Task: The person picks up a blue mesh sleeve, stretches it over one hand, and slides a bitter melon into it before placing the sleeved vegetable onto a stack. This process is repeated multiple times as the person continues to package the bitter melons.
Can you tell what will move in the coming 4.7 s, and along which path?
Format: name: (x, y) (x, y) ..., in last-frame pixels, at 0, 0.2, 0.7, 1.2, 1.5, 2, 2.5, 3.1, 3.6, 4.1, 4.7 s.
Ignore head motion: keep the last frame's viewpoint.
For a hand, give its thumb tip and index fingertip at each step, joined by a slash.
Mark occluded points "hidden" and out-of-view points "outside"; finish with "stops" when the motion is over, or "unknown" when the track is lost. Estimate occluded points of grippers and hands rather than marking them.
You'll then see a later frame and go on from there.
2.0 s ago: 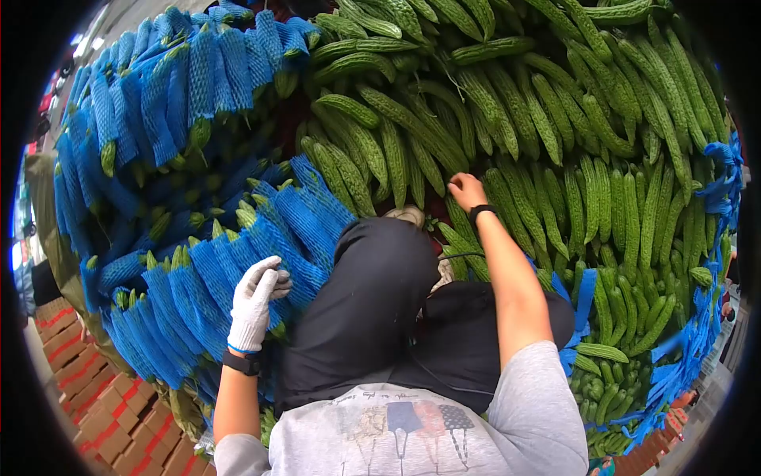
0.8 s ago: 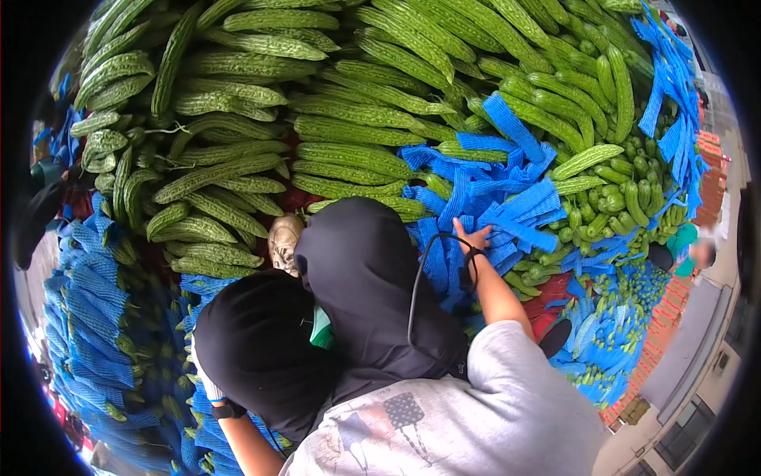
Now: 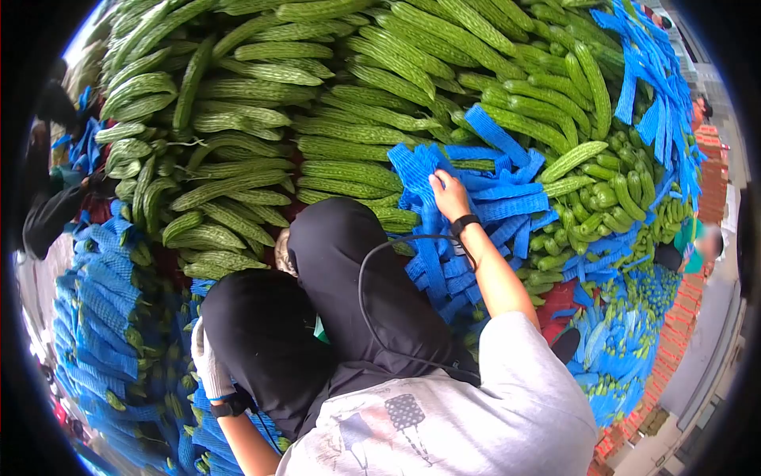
blue mesh sleeve: hidden hidden (447, 169) (229, 268) (182, 300) (196, 330) (214, 295) (167, 277) (111, 316) (138, 339) (197, 349)
long green bitter melon: (226, 187) (226, 187) (226, 187) (226, 187) (226, 187) (226, 187) (226, 187) (226, 187) (226, 187) (226, 187) (209, 194)
left hand: (205, 334)/(203, 323) (195, 327)/(194, 313) (189, 354)/(187, 342) (173, 312)/(162, 250) (150, 330)/(145, 310) (161, 342)/(151, 326) (222, 360)/(191, 357) (206, 314)/(194, 302) (129, 318)/(114, 292) (122, 322)/(113, 290) (211, 322)/(199, 303)
right hand: (432, 178)/(436, 172) (438, 181)/(442, 175) (425, 189)/(434, 179) (273, 187)/(219, 178) (197, 241)/(140, 230) (204, 305)/(198, 302) (207, 271)/(208, 266) (193, 418)/(173, 426) (169, 374)/(163, 376) (187, 280)/(177, 270) (239, 189)/(230, 175)

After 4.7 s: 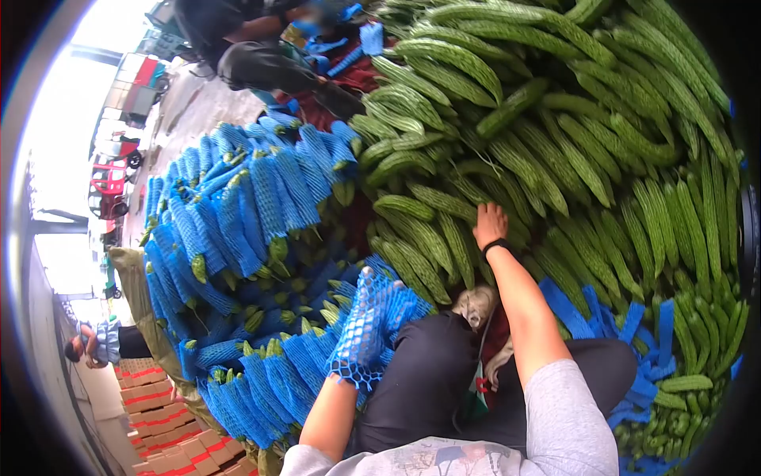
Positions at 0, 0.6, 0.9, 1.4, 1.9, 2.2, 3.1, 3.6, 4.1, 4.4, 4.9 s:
blue mesh sleeve: (363, 331) (323, 377) (314, 426) (320, 440) (329, 351) (306, 378) (243, 444) (333, 466) (315, 466) (323, 465) outside
long green bitter melon: (449, 203) (457, 277) (431, 408) (357, 357) (324, 367) (298, 397) (236, 450) (332, 470) (315, 470) (323, 469) outside
left hand: (400, 324)/(402, 299) (365, 362)/(356, 322) (368, 430)/(364, 383) (336, 411)/(314, 369) (338, 423)/(304, 391) (302, 435)/(295, 394) (261, 450)/(255, 445) (324, 459)/(330, 459) (311, 461)/(310, 458) (313, 460)/(316, 458) outside
right hand: (480, 225)/(483, 207) (516, 297)/(529, 268) (491, 382)/(503, 346) (303, 434)/(314, 415) (347, 272)/(364, 257) (333, 352)/(329, 298) (336, 422)/(317, 404) (373, 389)/(368, 373) unknown

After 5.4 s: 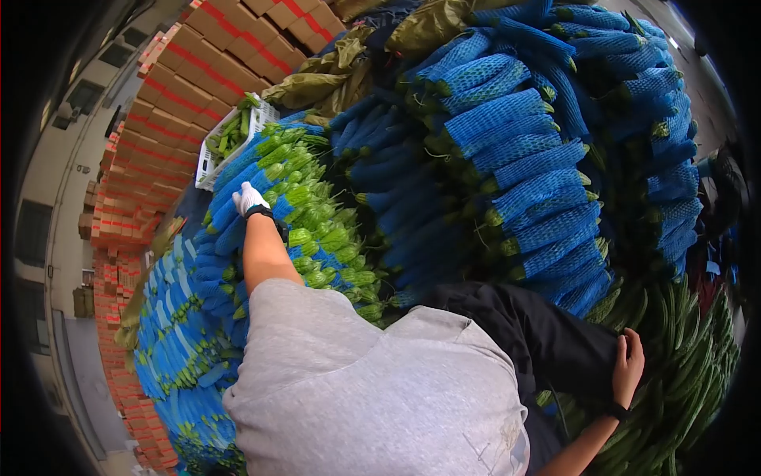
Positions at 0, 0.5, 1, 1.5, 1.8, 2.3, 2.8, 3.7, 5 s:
blue mesh sleeve: hidden hidden (498, 475) (506, 474) outside (670, 424) (665, 405) (646, 422) (649, 341)
left hand: (239, 181)/(233, 191) (338, 119)/(327, 107) (683, 351)/(690, 345) (613, 465)/(616, 461) outside/(620, 475) (666, 421)/(669, 409) (654, 415)/(678, 392) (638, 426)/(641, 435) (655, 340)/(665, 351)
right hand: (625, 339)/(629, 331) (630, 392)/(636, 383) outside outside outside (650, 424)/(660, 418) (660, 406)/(667, 399) (654, 397)/(649, 397) (655, 389)/(653, 394)

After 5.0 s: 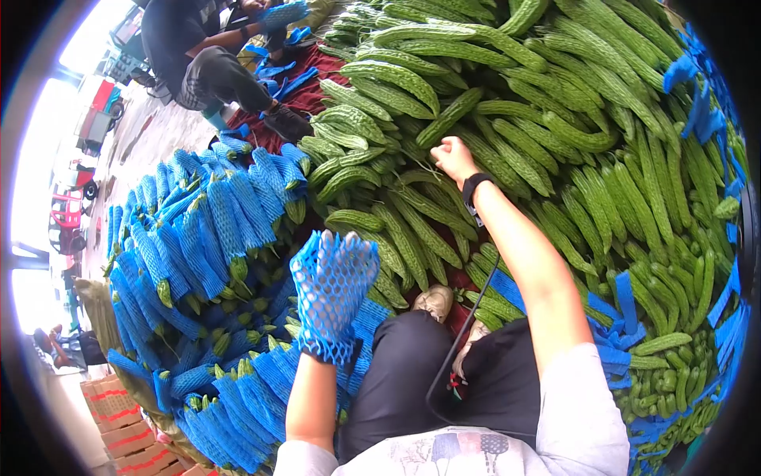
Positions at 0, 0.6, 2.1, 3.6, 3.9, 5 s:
blue mesh sleeve: (332, 294) (319, 306) (365, 307) (318, 281) (273, 335) outside
short green bitter melon: (449, 117) (465, 141) (377, 284) (330, 276) (286, 334) outside
left hand: (333, 267)/(339, 239) (340, 276)/(310, 244) (355, 339)/(350, 305) (248, 337)/(253, 316) (293, 333)/(295, 316) outside
right hand: (428, 150)/(440, 140) (459, 159)/(461, 156) (406, 219)/(426, 206) (391, 287)/(366, 253) (354, 349)/(314, 317) (441, 283)/(434, 276)

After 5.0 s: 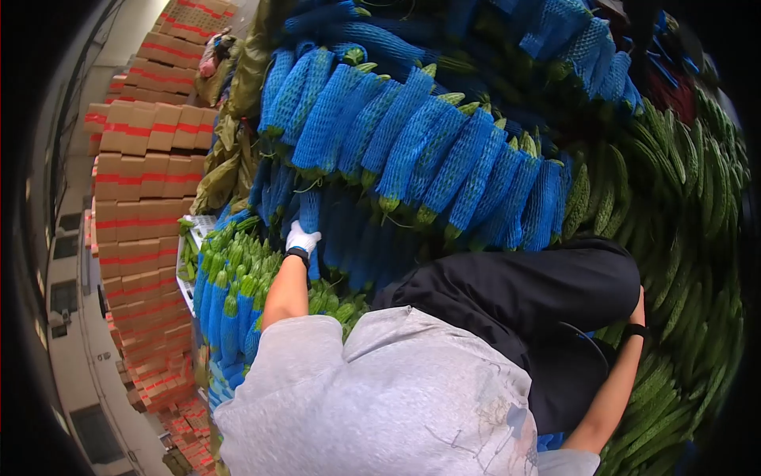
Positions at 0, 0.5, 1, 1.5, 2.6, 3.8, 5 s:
blue mesh sleeve: hidden (594, 338) (584, 333) (682, 321) (677, 372) (702, 307) (676, 311)
left hand: (318, 236)/(296, 222) (387, 249)/(379, 253) (566, 223)/(563, 217) (682, 326)/(707, 293) (673, 350)/(699, 342) (719, 269)/(722, 281) (677, 335)/(699, 285)
right hand: (625, 285)/(624, 275) (606, 326)/(609, 326) (583, 340)/(581, 339) (682, 322)/(687, 315) (678, 349)/(673, 354) (655, 367)/(665, 360) (703, 330)/(703, 319)

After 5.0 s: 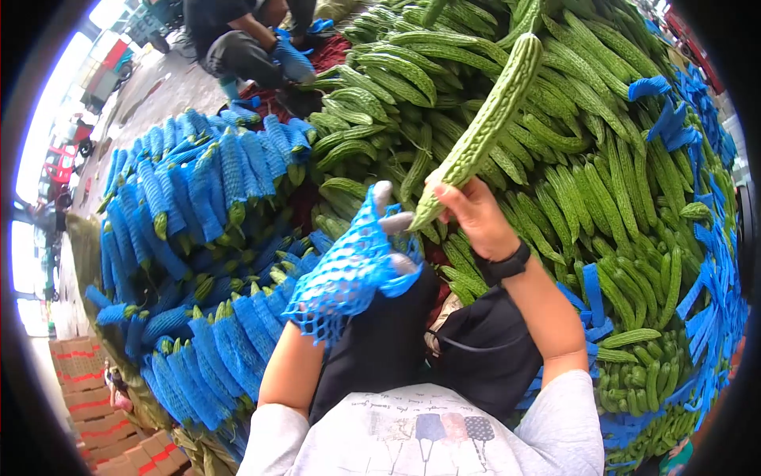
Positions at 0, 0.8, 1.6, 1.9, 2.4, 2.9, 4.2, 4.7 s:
blue mesh sleeve: (351, 271) (369, 235) (220, 371) (220, 461) hidden hidden hidden hidden
long green bitter melon: (482, 129) (374, 224) (208, 367) (215, 461) hidden hidden hidden hidden
blue mesh sleeve: hidden hidden hidden hidden hidden (521, 279) (398, 212) (375, 202)
left hand: (403, 255)/(382, 194) (344, 287)/(337, 261) (217, 363)/(200, 352) (203, 450)/(197, 458) (241, 450)/(227, 449) (295, 370)/(296, 363) (399, 225)/(400, 195) (394, 246)/(401, 235)
right hand: (438, 190)/(432, 184) (431, 159)/(436, 165) (273, 374)/(229, 356) (353, 258)/(346, 250) (475, 223)/(474, 218) (492, 281)/(498, 275) (414, 207)/(408, 198) (374, 198)/(384, 196)

